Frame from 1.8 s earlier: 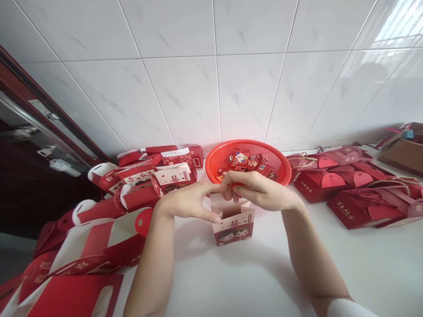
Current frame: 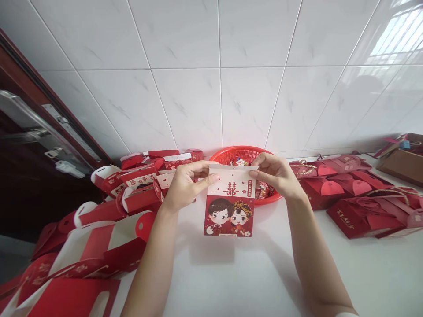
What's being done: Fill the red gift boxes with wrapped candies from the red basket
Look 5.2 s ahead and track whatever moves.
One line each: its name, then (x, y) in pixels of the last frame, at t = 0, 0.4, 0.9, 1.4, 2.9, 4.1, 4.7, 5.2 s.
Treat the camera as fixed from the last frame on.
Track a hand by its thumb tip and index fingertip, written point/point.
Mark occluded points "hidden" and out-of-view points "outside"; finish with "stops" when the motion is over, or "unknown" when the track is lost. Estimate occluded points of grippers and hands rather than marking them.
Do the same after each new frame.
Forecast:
cartoon couple gift box: (230, 202) (231, 200) (229, 201) (233, 198) (298, 173) (348, 216) (351, 213) (351, 213)
left hand: (222, 176)/(223, 168) (218, 172)/(219, 160) (217, 171)/(219, 171) (223, 169)/(221, 165) (217, 167)/(221, 164) (214, 177)/(218, 174) unknown
right hand: (250, 173)/(255, 172) (251, 173)/(245, 166) (242, 178)/(239, 178) (244, 177)/(242, 177) (318, 156)/(322, 169) (359, 210)/(369, 216) (263, 206)/(254, 205) (136, 262)/(134, 234)

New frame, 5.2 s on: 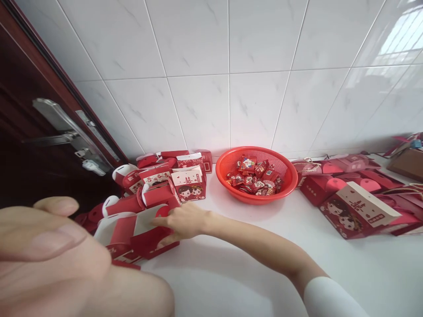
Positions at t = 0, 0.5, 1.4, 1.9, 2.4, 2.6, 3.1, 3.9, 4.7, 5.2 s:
small plain red gift box: (156, 231) (198, 200) (239, 220) (246, 222) stops
white candy packet with red characters: hidden hidden hidden hidden hidden hidden (250, 159) (236, 168) (240, 166) (239, 163)
right hand: (157, 247)/(153, 224) (207, 205)/(214, 204) (263, 237)/(257, 234) (264, 166)/(260, 167) (266, 172)/(259, 158) (264, 175)/(258, 166) (255, 157)/(258, 159) (244, 161)/(242, 160) (246, 166)/(246, 166) (258, 156)/(256, 157)

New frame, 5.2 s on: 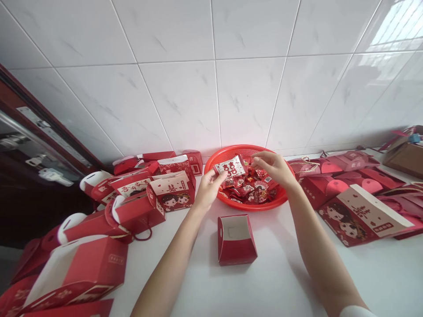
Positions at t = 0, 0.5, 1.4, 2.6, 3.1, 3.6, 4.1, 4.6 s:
small orange wrapped candy: hidden hidden hidden (247, 163) (245, 160) (237, 163) (238, 158) (231, 169)
right hand: (252, 159)/(250, 160) (264, 188)/(269, 186) (262, 169)/(259, 170) (246, 166)/(250, 164) (248, 157)/(250, 156) (236, 162)/(242, 164) (242, 158)/(241, 161) (236, 176)/(229, 174)

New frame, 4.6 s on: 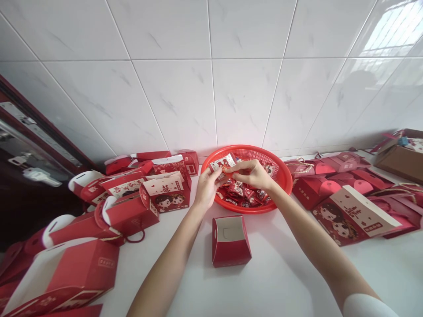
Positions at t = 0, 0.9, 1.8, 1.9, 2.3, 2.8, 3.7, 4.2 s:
small plain red gift box: (231, 241) (231, 241) (231, 241) (231, 241) (231, 241) (231, 241) (231, 241) (223, 248)
white candy packet with red characters: (223, 164) (223, 164) (221, 164) (222, 163) (220, 162) (220, 162) (227, 208) (217, 226)
red candy packet with white dots: hidden hidden hidden (241, 179) (240, 163) (242, 162) (243, 206) (233, 221)
left hand: (225, 168)/(224, 167) (230, 173)/(223, 168) (229, 172)/(221, 166) (229, 172)/(221, 166) (226, 171)/(219, 165) (225, 170)/(220, 165) (220, 210)/(223, 218) (224, 232)/(206, 228)
right hand: (232, 176)/(225, 175) (230, 174)/(229, 173) (247, 198)/(238, 189) (245, 191)/(237, 185) (245, 162)/(241, 161) (248, 157)/(246, 156) (246, 195)/(251, 200) (229, 210)/(238, 214)

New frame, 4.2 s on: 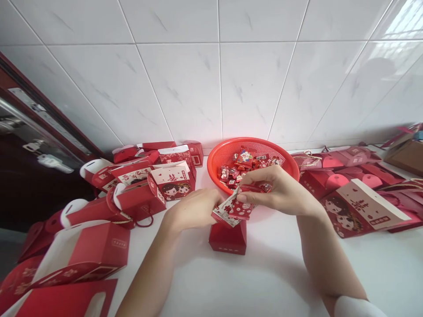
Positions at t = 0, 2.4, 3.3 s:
white candy packet with red characters: (225, 211) (221, 228) (233, 221)
red candy packet with white dots: (241, 208) (234, 235) (235, 231)
right hand: (237, 198)/(245, 202) (234, 217)/(235, 223) (229, 189)/(234, 190)

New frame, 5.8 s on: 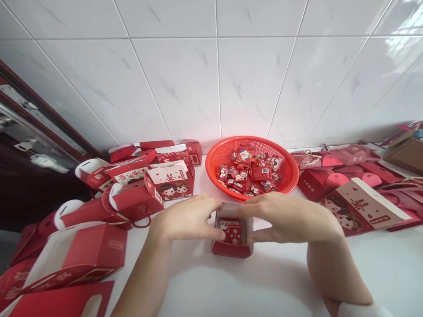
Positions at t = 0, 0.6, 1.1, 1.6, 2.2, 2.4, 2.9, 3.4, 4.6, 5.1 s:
small plain red gift box: (233, 232) (231, 233) (231, 233) (231, 233) (231, 233) (231, 233) (231, 233) (231, 233) (236, 247) (234, 230)
white candy packet with red characters: (230, 223) (230, 223) (230, 223) (230, 223) (230, 223) (230, 223) (230, 223) (230, 223) (234, 234) (233, 222)
small orange wrapped candy: hidden (222, 236) (222, 236) (222, 236) (222, 236) (222, 236) (222, 236) (222, 236) (223, 252) hidden
red candy packet with white dots: (233, 234) (233, 234) (233, 234) (233, 234) (233, 234) (233, 234) (233, 234) (233, 234) (237, 251) (236, 227)
small red and white wrapped candy: hidden hidden (237, 188) (240, 189) (240, 176) (237, 179) (229, 180) hidden hidden hidden
left hand: (223, 236)/(217, 224) (232, 206)/(236, 209) (230, 180)/(235, 180) (233, 185)/(236, 186) (231, 182)/(234, 174) (236, 183)/(237, 169) (235, 187)/(237, 172) (235, 189)/(238, 188) (218, 256)/(218, 239) (206, 233)/(214, 224)

